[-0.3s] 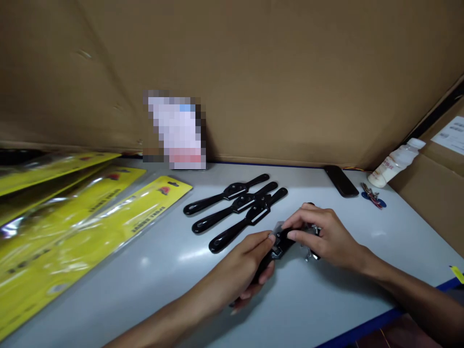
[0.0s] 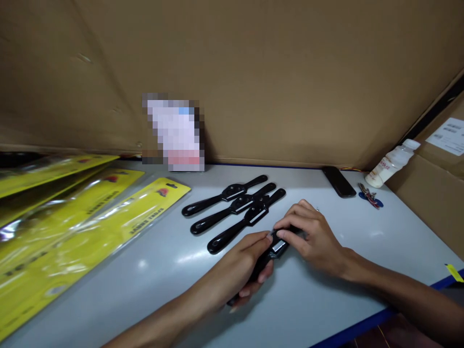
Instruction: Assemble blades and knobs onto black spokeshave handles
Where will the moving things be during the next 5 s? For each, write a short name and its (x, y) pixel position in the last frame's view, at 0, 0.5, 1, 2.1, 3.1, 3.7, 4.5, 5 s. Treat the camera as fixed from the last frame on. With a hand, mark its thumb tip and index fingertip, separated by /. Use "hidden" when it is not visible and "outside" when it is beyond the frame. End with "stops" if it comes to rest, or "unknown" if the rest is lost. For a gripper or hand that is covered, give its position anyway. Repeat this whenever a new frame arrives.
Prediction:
black spokeshave handle: (276, 247) (279, 243) (277, 241) (283, 251) stops
black cap plate: (278, 243) (279, 240) (275, 238) (283, 247) (281, 249) (281, 250) stops
small silver screw: hidden (319, 210) (313, 209) (284, 238) hidden hidden (281, 243) (284, 246)
left hand: (277, 233)/(276, 248) (283, 242)/(270, 255) (284, 240)/(267, 256) (287, 249)/(283, 260) (287, 250)/(280, 258) (282, 249)/(281, 258) (281, 250)/(283, 257) (284, 255)/(281, 261)
right hand: (278, 229)/(275, 235) (316, 193)/(312, 199) (317, 213)/(313, 210) (282, 235)/(285, 242) (285, 244)/(279, 249) (283, 244)/(276, 246) (285, 248)/(274, 243) (287, 240)/(298, 253)

